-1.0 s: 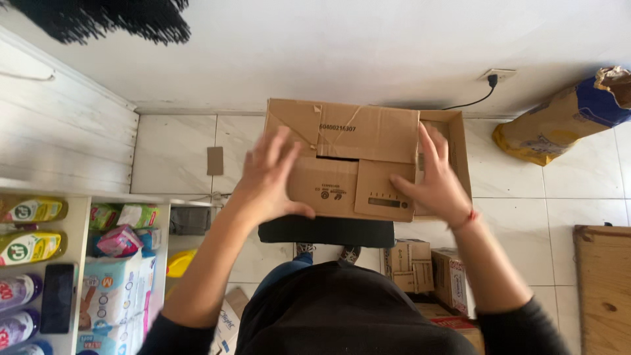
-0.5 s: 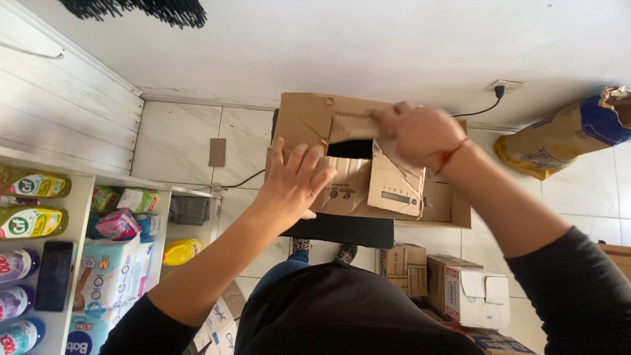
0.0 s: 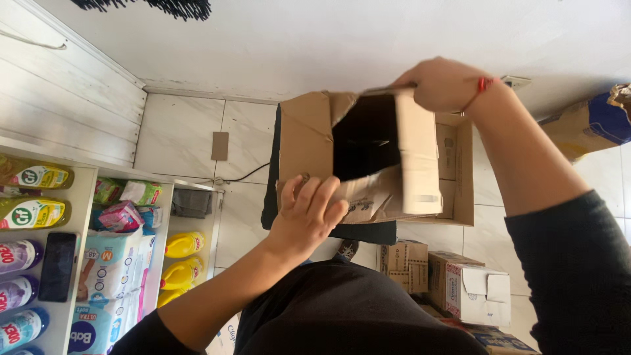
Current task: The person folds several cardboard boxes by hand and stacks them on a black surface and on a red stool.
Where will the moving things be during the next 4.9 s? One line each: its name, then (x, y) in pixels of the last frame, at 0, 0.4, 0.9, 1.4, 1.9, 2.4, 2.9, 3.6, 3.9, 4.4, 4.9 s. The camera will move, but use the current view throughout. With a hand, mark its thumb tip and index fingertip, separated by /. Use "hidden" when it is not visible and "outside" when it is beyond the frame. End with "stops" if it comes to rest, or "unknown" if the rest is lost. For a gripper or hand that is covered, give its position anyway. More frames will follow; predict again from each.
brown cardboard box with black print: (357, 158) (360, 133) (373, 132) (382, 117) (481, 153) (466, 192) (421, 173) (430, 168) stops
small white cardboard box: (473, 290) (473, 290) (473, 290) (473, 290) (473, 290) (473, 290) (473, 290) (473, 290) (473, 290) (502, 297) (450, 207)
left hand: (327, 203)/(334, 205) (322, 213)/(304, 190) (319, 197)/(300, 159) (332, 155)/(321, 142) (472, 191)/(478, 166) (397, 180)/(401, 158) (394, 182)/(407, 161) (397, 175)/(406, 159) (394, 172)/(405, 157) (393, 171)/(403, 158) (424, 213)/(461, 185)
right hand: (432, 88)/(392, 93) (454, 75)/(472, 38) (409, 176)/(430, 163) (302, 208)/(333, 160) (449, 206)/(466, 201) (470, 231)/(476, 238) (429, 215)/(424, 233) (450, 288)/(462, 292) (463, 306)/(477, 295) (471, 300)/(494, 290) (438, 248)/(451, 216)

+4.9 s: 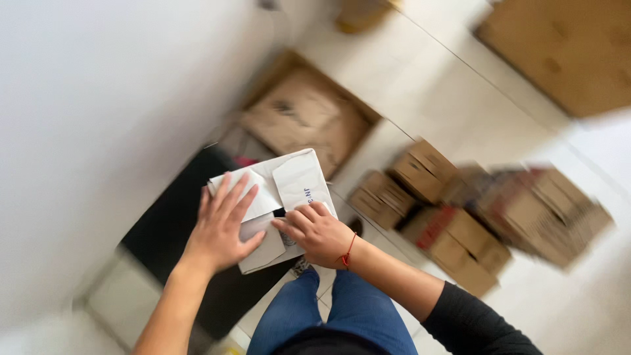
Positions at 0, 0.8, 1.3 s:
small white cardboard box: (273, 208) (175, 279) (189, 276)
left hand: (264, 234)/(255, 188) (123, 274)/(120, 271) (78, 309)/(130, 280)
right hand: (308, 243)/(277, 220) (212, 323)/(204, 329) (221, 214)/(232, 215)

